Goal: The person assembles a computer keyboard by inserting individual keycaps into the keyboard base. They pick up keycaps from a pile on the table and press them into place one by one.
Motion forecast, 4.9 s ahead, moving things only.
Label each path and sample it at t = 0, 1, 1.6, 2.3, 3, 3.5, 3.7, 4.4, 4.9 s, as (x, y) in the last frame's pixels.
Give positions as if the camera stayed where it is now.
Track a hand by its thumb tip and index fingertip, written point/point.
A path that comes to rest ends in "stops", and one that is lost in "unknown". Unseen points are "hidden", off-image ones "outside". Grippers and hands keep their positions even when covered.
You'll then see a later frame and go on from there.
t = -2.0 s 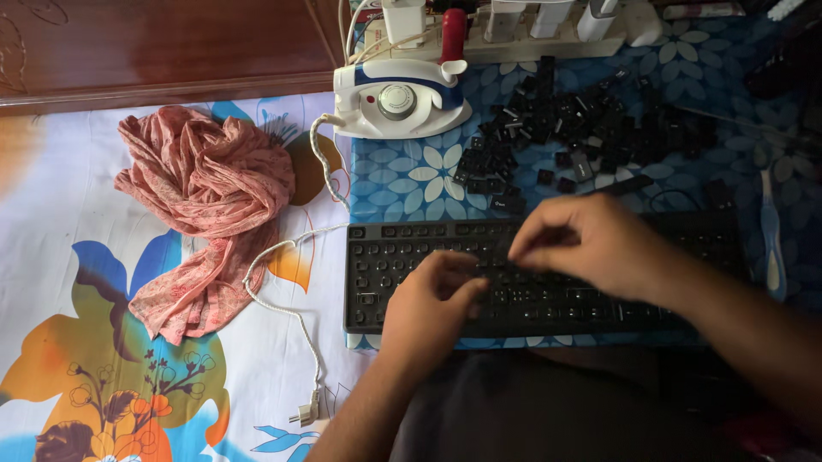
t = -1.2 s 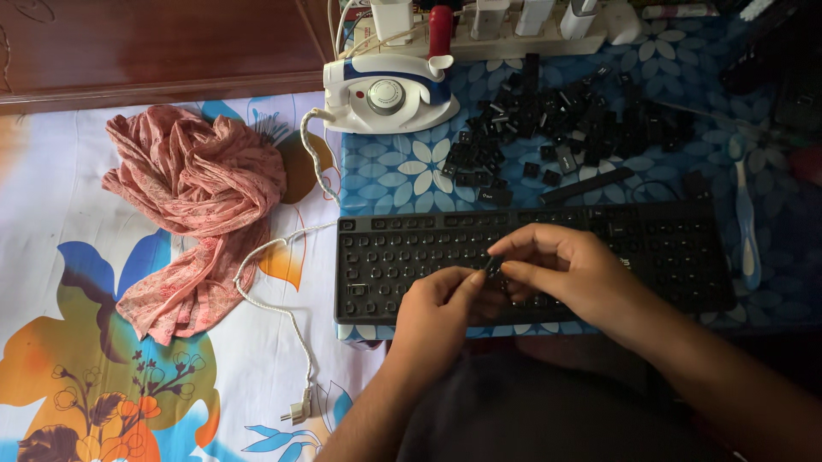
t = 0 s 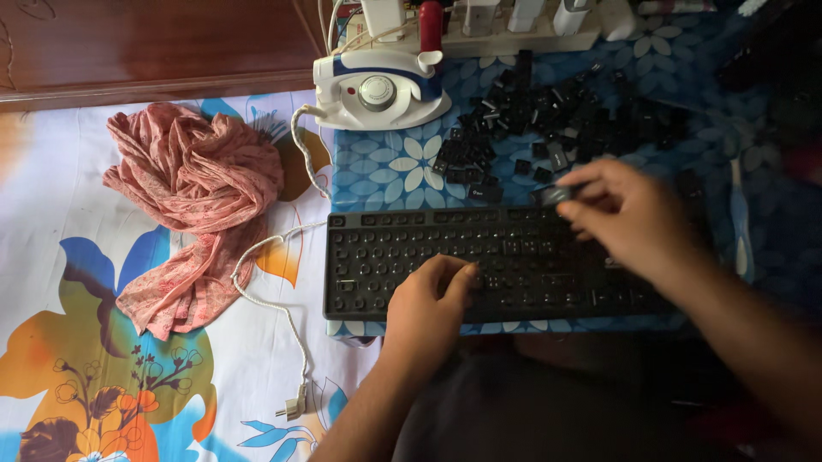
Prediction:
black keycap: hidden hidden (524, 175) (521, 166) (466, 284) (469, 290) (472, 290) (479, 286) (494, 281)
left hand: (469, 272)/(468, 276) (455, 262)/(463, 274) (455, 261)/(466, 276) (462, 264)/(467, 270) (449, 277)/(458, 274) (462, 280)/(460, 284) (460, 283)/(458, 270) (452, 281)/(464, 282) (428, 267)/(443, 270)
right hand: (566, 210)/(563, 187) (511, 184)/(505, 165) (522, 186)/(520, 169) (521, 176)/(521, 163) (477, 298)/(470, 273) (471, 301)/(471, 279) (481, 296)/(471, 256) (482, 302)/(480, 278) (498, 297)/(495, 270)

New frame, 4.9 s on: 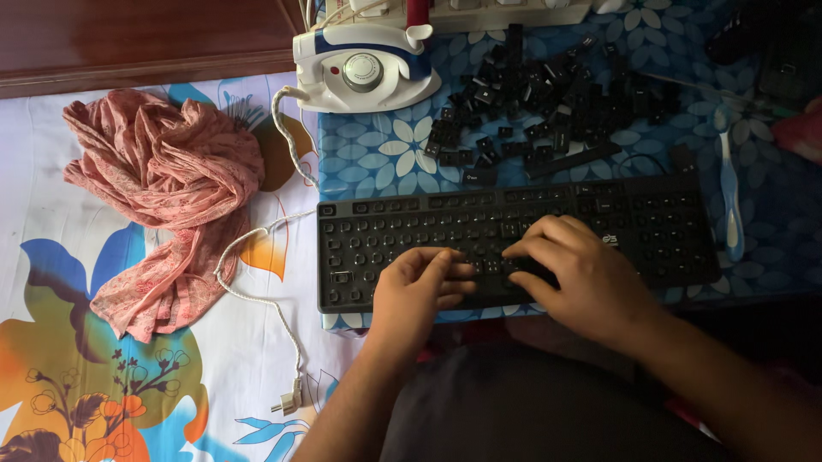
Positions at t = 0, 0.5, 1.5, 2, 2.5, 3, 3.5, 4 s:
black keycap: hidden hidden hidden hidden (532, 145) (504, 241) (493, 276) (492, 270)
left hand: (442, 256)/(455, 257) (439, 254)/(451, 257) (445, 256)/(453, 260) (443, 255)/(453, 260) (443, 253)/(452, 259) (469, 267)/(471, 258) (485, 272)/(482, 270) (482, 270)/(477, 273)
right hand: (515, 281)/(511, 254) (513, 280)/(512, 258) (505, 145)/(494, 104) (517, 154)/(512, 142) (526, 160)/(527, 138) (519, 249)/(503, 231) (502, 287)/(486, 260) (500, 284)/(492, 255)

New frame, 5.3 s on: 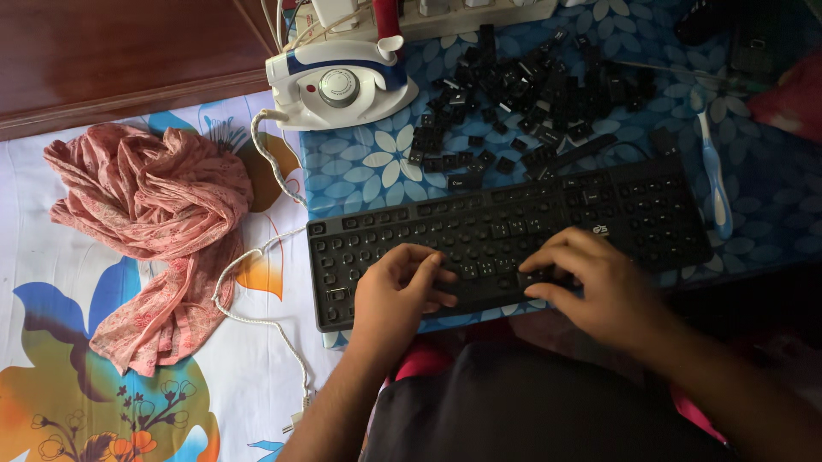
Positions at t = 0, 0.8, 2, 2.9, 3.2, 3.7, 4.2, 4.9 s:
black keycap: hidden hidden hidden (491, 167) (445, 247) (453, 264) (448, 265) (450, 249)
left hand: (436, 258)/(441, 259) (433, 257)/(438, 259) (437, 258)/(441, 260) (438, 260)/(443, 261) (444, 268)/(450, 261) (441, 267)/(452, 271) (449, 275)/(453, 277) (439, 260)/(459, 265)
right hand: (530, 296)/(524, 266) (524, 293)/(522, 272) (517, 171)/(519, 165) (506, 169)/(499, 163) (458, 251)/(454, 237) (460, 271)/(452, 248) (458, 260)/(448, 241) (456, 258)/(448, 241)

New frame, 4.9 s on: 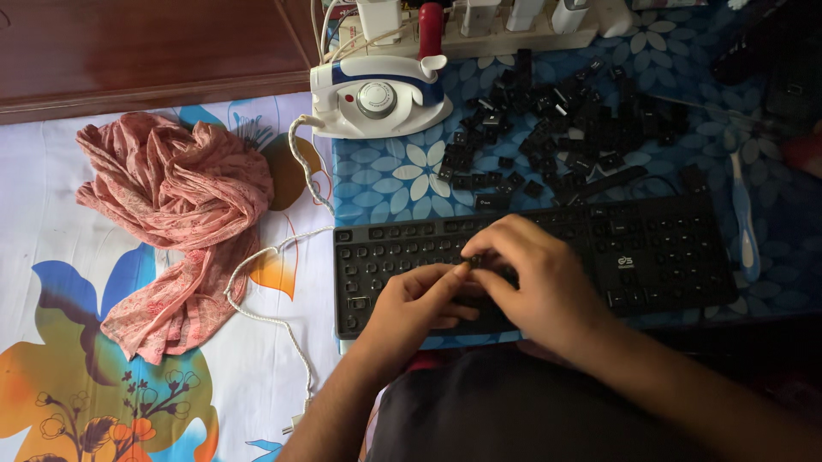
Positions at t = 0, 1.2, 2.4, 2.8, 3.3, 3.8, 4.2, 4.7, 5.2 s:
black keycap: (473, 262) (506, 256) hidden hidden hidden hidden hidden hidden hidden
black keycap: hidden hidden (513, 151) (511, 240) (486, 288) (482, 284) (482, 274) (494, 267) (608, 189)
left hand: (460, 272)/(478, 279) (452, 271)/(465, 272) (452, 267)/(465, 270) (454, 266)/(462, 262) (467, 293)/(463, 269) (471, 300)/(462, 266) (481, 288)/(477, 269) (497, 282)/(497, 284) (454, 248)/(460, 249)
right hand: (478, 272)/(472, 254) (505, 262)/(506, 246) (515, 163)/(521, 144) (514, 252)/(519, 233) (494, 281)/(490, 276) (488, 282)/(480, 278) (493, 263)/(486, 258) (505, 262)/(499, 255) (614, 185)/(611, 178)

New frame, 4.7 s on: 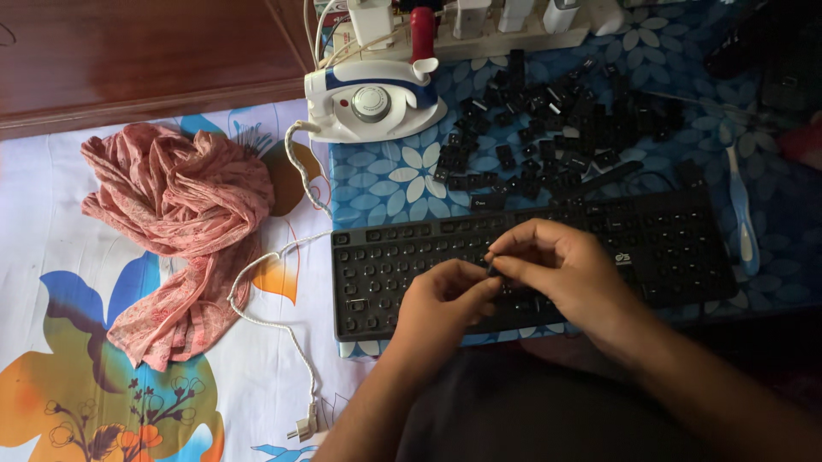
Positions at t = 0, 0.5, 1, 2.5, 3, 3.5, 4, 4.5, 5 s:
black keycap: (492, 268) (607, 186) (574, 190) (480, 259) (481, 259) (481, 258) (499, 249) (496, 252) (495, 256)
left hand: (496, 283)/(495, 285) (452, 250)/(458, 251) (453, 251)/(460, 249) (423, 260)/(436, 258) stops
right hand: (503, 263)/(497, 256) (612, 181)/(609, 174) (569, 204)/(573, 183) (478, 269)/(482, 250) (478, 272)/(487, 252) (481, 268)/(485, 250) (497, 262)/(504, 239) (493, 267)/(499, 244) (492, 272)/(499, 246)

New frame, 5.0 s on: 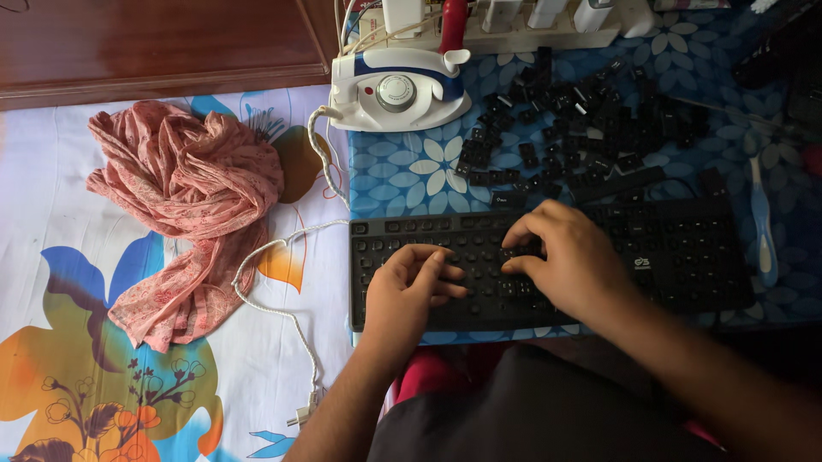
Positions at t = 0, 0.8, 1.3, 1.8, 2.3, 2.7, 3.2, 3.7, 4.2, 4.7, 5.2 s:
black keycap: hidden hidden hidden hidden (527, 149) (528, 155) (535, 211) (507, 256) (508, 254) (490, 266) (509, 231)
left hand: (437, 256)/(447, 256) (437, 259)/(446, 256) (438, 258)/(449, 256) (439, 259)/(448, 256) (440, 258)/(449, 255) (440, 257)/(451, 256) (442, 255)/(450, 251) (498, 257)/(499, 259) (497, 256)/(495, 253) (489, 267)/(476, 257) (449, 256)/(456, 253)
right hand: (504, 271)/(512, 246) (511, 266)/(513, 246) (507, 269)/(516, 247) (520, 227)/(530, 218) (527, 162)/(528, 142) (521, 166)/(533, 147) (553, 209)/(533, 203) (521, 263)/(504, 247) (509, 265)/(505, 247) (500, 281)/(489, 262) (510, 245)/(512, 225)

